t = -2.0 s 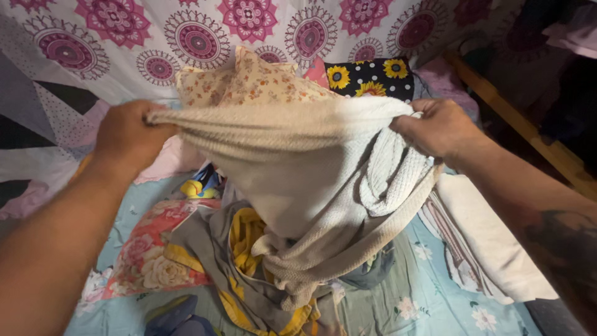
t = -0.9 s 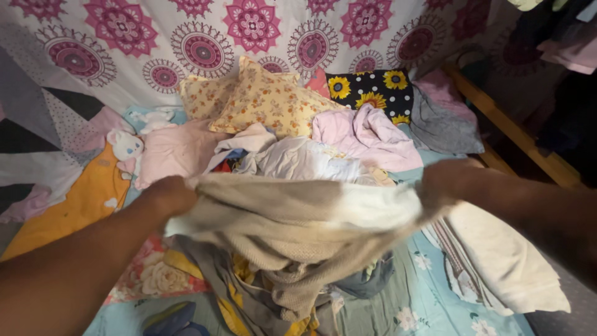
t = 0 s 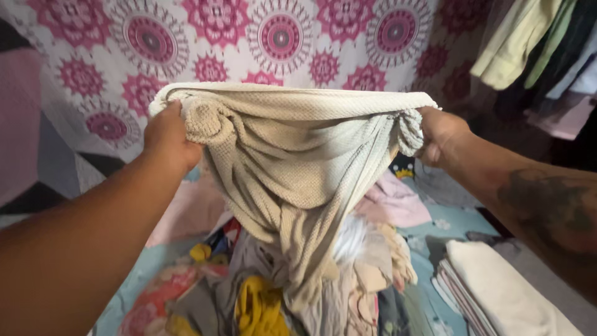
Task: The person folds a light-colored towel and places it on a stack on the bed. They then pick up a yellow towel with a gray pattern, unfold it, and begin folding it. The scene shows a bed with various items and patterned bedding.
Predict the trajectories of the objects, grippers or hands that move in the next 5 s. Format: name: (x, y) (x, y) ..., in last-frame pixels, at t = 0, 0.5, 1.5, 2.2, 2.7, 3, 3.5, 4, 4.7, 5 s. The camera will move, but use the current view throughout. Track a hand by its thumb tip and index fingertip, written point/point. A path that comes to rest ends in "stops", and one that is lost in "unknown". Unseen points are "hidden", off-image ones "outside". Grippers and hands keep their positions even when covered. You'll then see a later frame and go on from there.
cream textured towel: (298, 163) (302, 155) (310, 278) (315, 287) (308, 256) (309, 280) (316, 279) (330, 250) (335, 252) (342, 252)
left hand: (172, 99)/(185, 92) (173, 51)/(178, 40) (161, 256)/(155, 250) (234, 192)/(223, 196) (196, 195)/(177, 190) (208, 204)/(195, 197) (248, 191)/(244, 181) (327, 190)/(327, 169) (348, 193)/(342, 192) (343, 208)/(339, 213)
right hand: (418, 107)/(407, 110) (438, 76)/(426, 79) (450, 228)/(463, 230) (409, 185)/(415, 207) (429, 173)/(427, 181) (416, 188)/(422, 190) (378, 181)/(384, 179) (345, 170)/(346, 172) (353, 199)/(351, 202) (366, 193)/(356, 194)

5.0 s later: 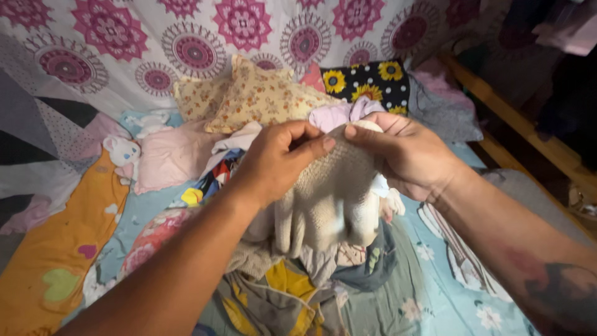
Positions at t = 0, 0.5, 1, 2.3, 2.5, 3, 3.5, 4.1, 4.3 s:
cream textured towel: (328, 191) (334, 222) (335, 220) (337, 213) (342, 209) (341, 217) (337, 199) (324, 225) (323, 221)
left hand: (331, 145)/(327, 150) (337, 177)/(335, 173) (316, 178)/(320, 181) (303, 186)/(304, 190) (295, 166)/(296, 180) (333, 163)/(320, 168) (335, 206)/(313, 193) (322, 165)/(312, 159) (332, 174)/(313, 164)
right hand: (357, 127)/(346, 130) (351, 171)/(337, 171) (346, 192)/(333, 190) (364, 165)/(344, 180) (358, 164)/(346, 175) (355, 184)/(346, 187) (377, 147)/(371, 153) (328, 202)/(326, 173) (341, 188)/(334, 182)

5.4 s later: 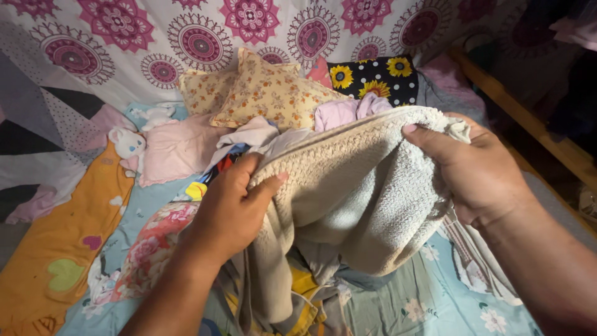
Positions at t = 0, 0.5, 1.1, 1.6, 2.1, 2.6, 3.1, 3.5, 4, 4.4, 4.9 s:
cream textured towel: (350, 191) (333, 229) (333, 216) (327, 194) (329, 208) (329, 213) (325, 204) (331, 223) (332, 209) (325, 192) (326, 193)
left hand: (280, 180)/(272, 173) (315, 169)/(317, 168) (293, 179)/(297, 155) (264, 162)/(264, 154) (312, 143)/(309, 138) (293, 166)/(301, 136) (251, 160)/(254, 136) (304, 150)/(316, 120) (287, 169)/(292, 142) (244, 153)/(246, 133) (253, 127)/(270, 126)
right hand: (412, 132)/(422, 147) (336, 191)/(348, 119) (347, 175)/(343, 185) (385, 140)/(385, 149) (357, 177)/(366, 111) (361, 161)/(366, 144) (374, 159)/(381, 137) (337, 182)/(339, 121) (359, 167)/(350, 158) (377, 149)/(371, 137) (365, 157)/(370, 139)

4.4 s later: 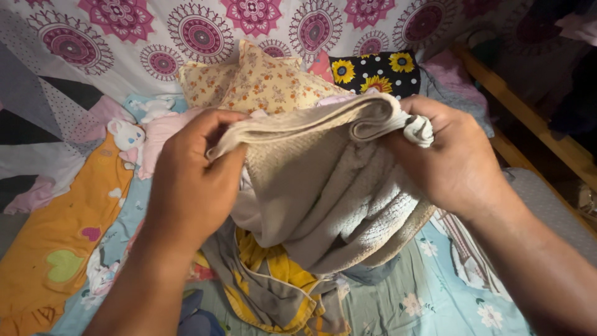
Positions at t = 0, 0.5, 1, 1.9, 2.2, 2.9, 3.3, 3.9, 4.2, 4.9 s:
cream textured towel: (326, 182) (327, 184) (332, 211) (345, 207) (347, 206) (338, 206) (353, 208) (350, 195) (355, 198) (359, 198)
left hand: (245, 140)/(248, 120) (255, 114)/(272, 114) (260, 122)/(268, 138) (326, 147)/(326, 163) (324, 150)/(325, 164) (308, 158)/(308, 171) (348, 161)/(345, 172) (345, 138)/(336, 139) (347, 139)/(339, 132) (351, 134)/(344, 128)
right hand: (381, 140)/(375, 127) (368, 148)/(373, 130) (384, 127)/(417, 115) (350, 135)/(341, 138) (347, 141)/(346, 148) (346, 155)/(352, 159) (357, 154)/(360, 157) (359, 134)/(354, 136) (368, 126)/(364, 132) (366, 119)/(356, 119)

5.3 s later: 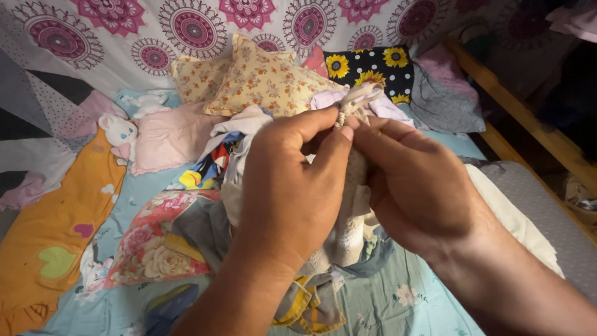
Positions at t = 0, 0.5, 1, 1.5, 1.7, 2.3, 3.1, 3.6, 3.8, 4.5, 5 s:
cream textured towel: (354, 191) (357, 188) (368, 185) (350, 189) (358, 182) (363, 183) (342, 190) (311, 170) (307, 154) (304, 96) (308, 67)
left hand: (352, 126)/(348, 113) (349, 125)/(344, 121) (340, 141)/(356, 111) (347, 164)/(338, 114) (359, 183)/(353, 120) (306, 192)/(310, 165) (243, 162)/(237, 144) (226, 89)/(222, 65) (239, 41)/(235, 9) outside outside
right hand: (362, 121)/(334, 136) (371, 134)/(356, 133) (368, 140)/(359, 129) (388, 145)/(376, 130) (413, 140)/(394, 115) (436, 111)/(433, 90) (465, 120)/(461, 119) (423, 119)/(419, 119) (401, 108)/(402, 98) outside outside

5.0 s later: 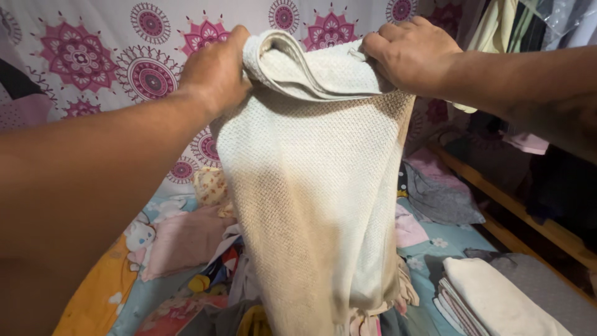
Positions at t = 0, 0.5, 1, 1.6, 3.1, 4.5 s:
cream textured towel: (312, 177) (317, 199) (312, 198) (307, 248) (304, 272) (298, 259)
left hand: (247, 84)/(240, 49) (273, 149)/(273, 115) (252, 144)/(255, 129) (242, 199)/(259, 198) (224, 225)/(196, 184) (235, 156)/(247, 157)
right hand: (378, 59)/(368, 42) (378, 109)/(380, 103) (391, 81)/(388, 82) (369, 152)/(352, 164) (368, 211)/(386, 170) (383, 193)/(387, 178)

